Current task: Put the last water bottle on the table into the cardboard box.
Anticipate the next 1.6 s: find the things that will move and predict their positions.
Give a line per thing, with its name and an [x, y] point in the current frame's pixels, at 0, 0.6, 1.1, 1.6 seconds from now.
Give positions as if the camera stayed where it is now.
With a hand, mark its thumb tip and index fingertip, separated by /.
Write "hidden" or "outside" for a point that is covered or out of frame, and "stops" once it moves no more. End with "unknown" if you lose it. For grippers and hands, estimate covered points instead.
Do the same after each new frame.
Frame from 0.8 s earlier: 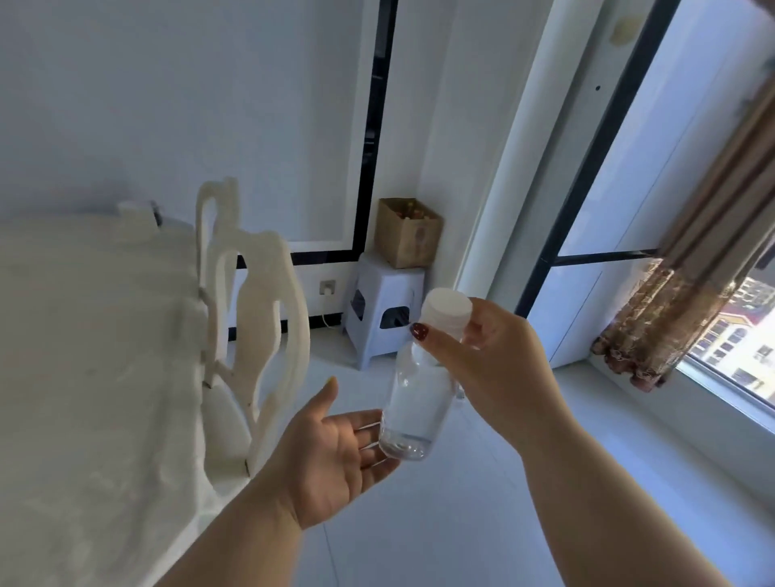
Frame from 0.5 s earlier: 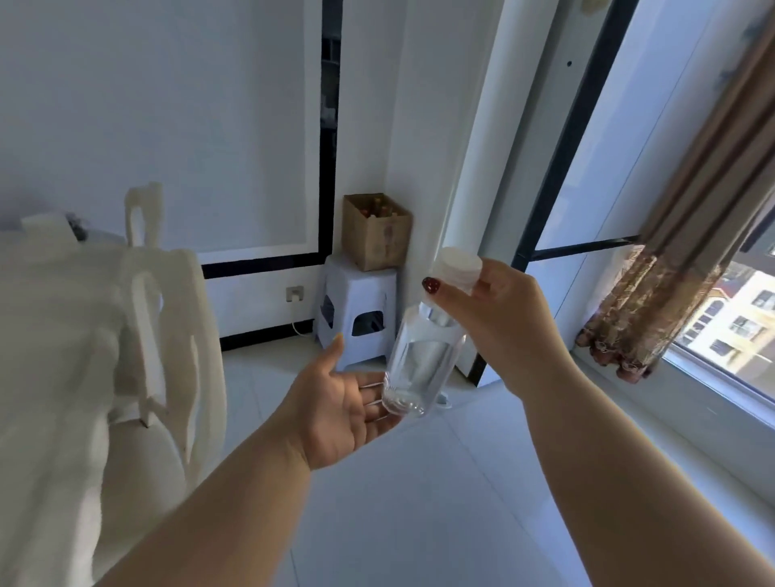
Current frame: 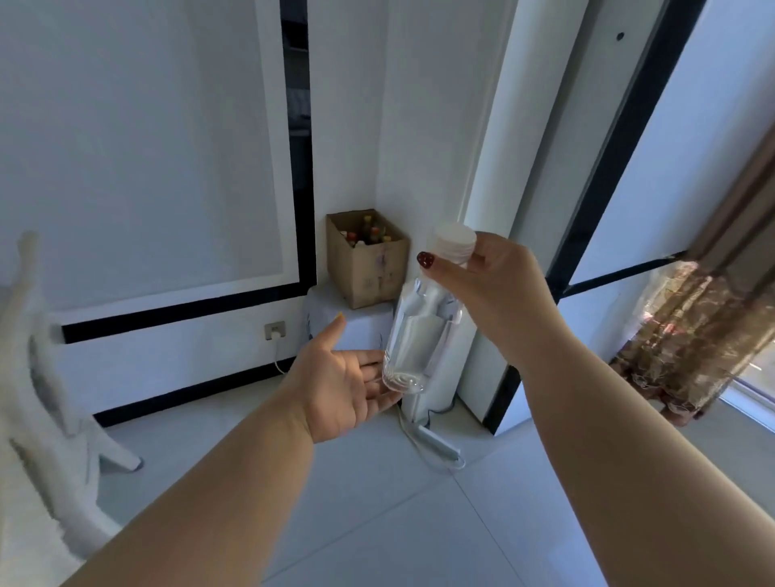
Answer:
clear plastic water bottle with white cap: [427, 311] [399, 189] [374, 176] [368, 224]
left hand: [349, 316]/[397, 360] [358, 203]/[386, 229] [343, 176]/[357, 195] [336, 190]/[350, 203]
right hand: [421, 257]/[431, 247] [395, 165]/[398, 167] [369, 164]/[374, 159] [364, 222]/[365, 213]

